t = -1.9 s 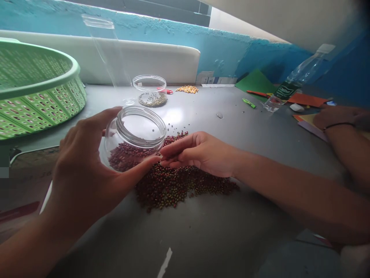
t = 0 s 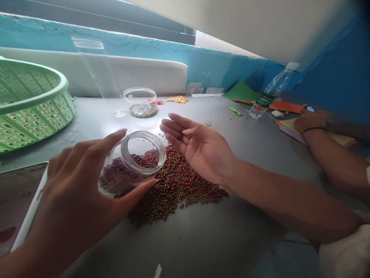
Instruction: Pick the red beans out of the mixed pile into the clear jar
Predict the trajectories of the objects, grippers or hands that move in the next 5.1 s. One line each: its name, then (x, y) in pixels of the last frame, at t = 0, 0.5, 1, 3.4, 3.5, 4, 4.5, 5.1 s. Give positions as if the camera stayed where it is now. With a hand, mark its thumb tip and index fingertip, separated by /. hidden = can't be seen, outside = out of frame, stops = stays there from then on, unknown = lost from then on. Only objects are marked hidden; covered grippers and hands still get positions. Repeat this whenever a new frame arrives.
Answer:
clear jar with red beans: (132, 164) (139, 165) (127, 155) hidden (119, 146) (119, 151) (115, 147) (124, 157)
left hand: (147, 179)/(124, 134) (153, 179)/(129, 133) (139, 171)/(108, 125) unknown
right hand: (185, 131)/(172, 115) (179, 123)/(156, 99) (164, 195)/(156, 191) (157, 216)/(137, 202) (148, 224)/(131, 208) (153, 193)/(143, 198) (146, 230)/(141, 223) (133, 195)/(134, 193)

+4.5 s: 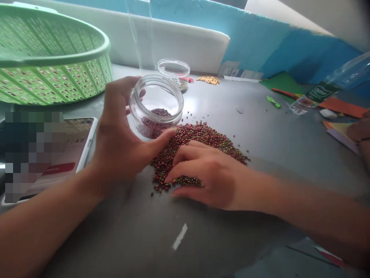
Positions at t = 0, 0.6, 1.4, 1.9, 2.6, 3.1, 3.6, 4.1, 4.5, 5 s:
clear jar with red beans: (156, 108) (162, 120) (85, 70) (59, 60) (96, 86) (107, 93) (105, 91) (111, 95) (116, 98) (120, 101)
left hand: (173, 136)/(145, 80) (168, 142)/(161, 90) (111, 98)/(59, 30) (100, 89)/(20, 10) (121, 104)/(78, 48) (128, 112)/(92, 61) (128, 110)/(90, 55) (131, 111)/(94, 56) (135, 113)/(103, 64) (138, 116)/(108, 68)
right hand: (175, 192)/(169, 185) (178, 153)/(175, 154) (132, 166)/(139, 163) (128, 123)/(131, 120) (123, 64)/(126, 69) (157, 127)/(159, 126) (142, 75)/(142, 76) (164, 114)/(167, 114) (180, 123)/(181, 123) (188, 124)/(185, 125)

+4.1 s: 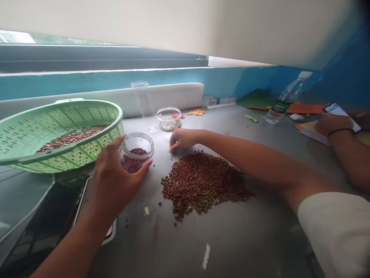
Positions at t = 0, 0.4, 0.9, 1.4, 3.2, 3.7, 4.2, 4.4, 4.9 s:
clear jar with red beans: (136, 153) (140, 154) (142, 155) (150, 158) hidden hidden hidden (157, 160) (161, 161)
left hand: (150, 160)/(126, 133) (153, 161)/(130, 135) (155, 162)/(133, 136) (159, 169)/(142, 140) unknown
right hand: (170, 151)/(171, 149) (183, 155)/(184, 153) (190, 154)/(188, 155) (191, 153)/(190, 157) unknown

